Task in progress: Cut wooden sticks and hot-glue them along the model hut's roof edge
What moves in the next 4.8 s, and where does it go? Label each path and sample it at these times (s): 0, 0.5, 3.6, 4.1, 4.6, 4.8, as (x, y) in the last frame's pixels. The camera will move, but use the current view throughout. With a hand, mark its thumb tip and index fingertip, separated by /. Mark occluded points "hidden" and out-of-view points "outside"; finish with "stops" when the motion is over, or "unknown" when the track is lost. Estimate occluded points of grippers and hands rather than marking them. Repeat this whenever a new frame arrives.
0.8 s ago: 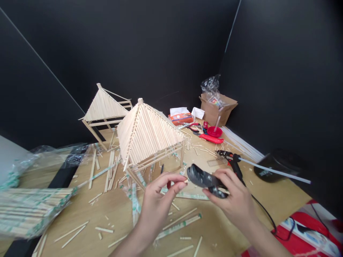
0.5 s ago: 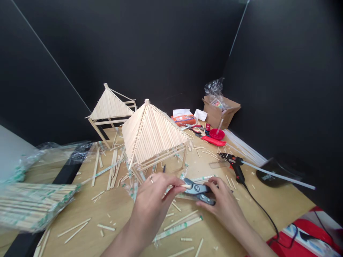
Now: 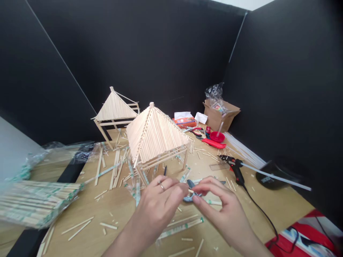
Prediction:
black and red hot glue gun: (235, 166) (235, 166) hidden (205, 187) (205, 181) (205, 180)
short wooden stick piece: (191, 191) (191, 180) (143, 190) (142, 192) (142, 196) (142, 196)
left hand: (182, 194)/(190, 192) (175, 187)/(186, 179) (142, 195)/(145, 182) (142, 196)/(146, 184) (142, 200)/(147, 186) (142, 201)/(147, 187)
right hand: (195, 194)/(194, 194) (197, 185)/(197, 191) unknown

